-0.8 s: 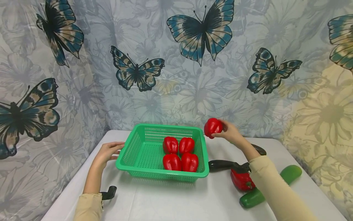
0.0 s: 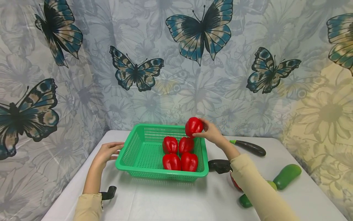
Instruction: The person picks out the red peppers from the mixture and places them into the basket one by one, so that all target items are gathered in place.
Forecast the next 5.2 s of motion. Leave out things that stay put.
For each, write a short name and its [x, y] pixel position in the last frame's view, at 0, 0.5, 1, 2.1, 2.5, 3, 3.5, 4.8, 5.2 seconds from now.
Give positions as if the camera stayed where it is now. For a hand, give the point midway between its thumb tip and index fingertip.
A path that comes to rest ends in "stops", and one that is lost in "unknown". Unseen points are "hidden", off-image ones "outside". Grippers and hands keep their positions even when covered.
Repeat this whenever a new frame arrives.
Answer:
red bell pepper: [194, 127] [183, 130] [175, 131] [166, 133] [162, 134] [161, 135] [158, 138] [158, 143] [158, 146]
right hand: [201, 127] [189, 129] [180, 130] [170, 132] [166, 132] [165, 133] [162, 136] [162, 142] [162, 144]

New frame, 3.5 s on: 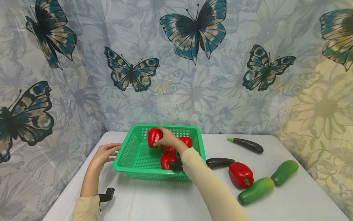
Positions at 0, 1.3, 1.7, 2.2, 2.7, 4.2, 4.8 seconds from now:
red bell pepper: [156, 138] [156, 143] [155, 146] stops
right hand: [159, 136] [159, 142] [160, 144] [160, 145] [160, 143] [173, 136] [191, 143]

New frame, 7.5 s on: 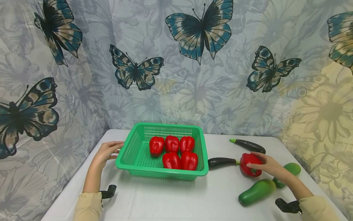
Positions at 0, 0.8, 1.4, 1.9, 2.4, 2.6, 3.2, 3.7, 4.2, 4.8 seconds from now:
red bell pepper: [251, 165] [252, 161] [251, 160] [251, 161] [251, 159] [252, 159] [250, 155] [243, 150] [230, 142] [211, 138]
right hand: [256, 159] [268, 156] [270, 158] [254, 155] [256, 158] [257, 157] [258, 151] [252, 146] [240, 138] [221, 133]

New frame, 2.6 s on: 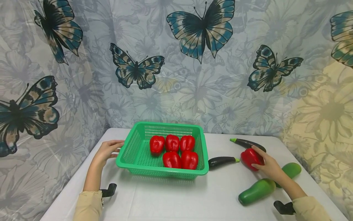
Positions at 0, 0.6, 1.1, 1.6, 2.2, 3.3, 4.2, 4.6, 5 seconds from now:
red bell pepper: [252, 159] [250, 154] [243, 149] [231, 142] [212, 137] [188, 131] [164, 140] [157, 147] [154, 153]
right hand: [258, 157] [259, 151] [253, 146] [240, 138] [222, 133] [196, 128] [169, 136] [163, 142] [160, 148]

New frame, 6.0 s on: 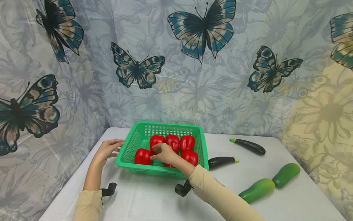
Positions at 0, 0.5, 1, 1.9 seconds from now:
right hand: [155, 153] [151, 155] [153, 155] [163, 146]

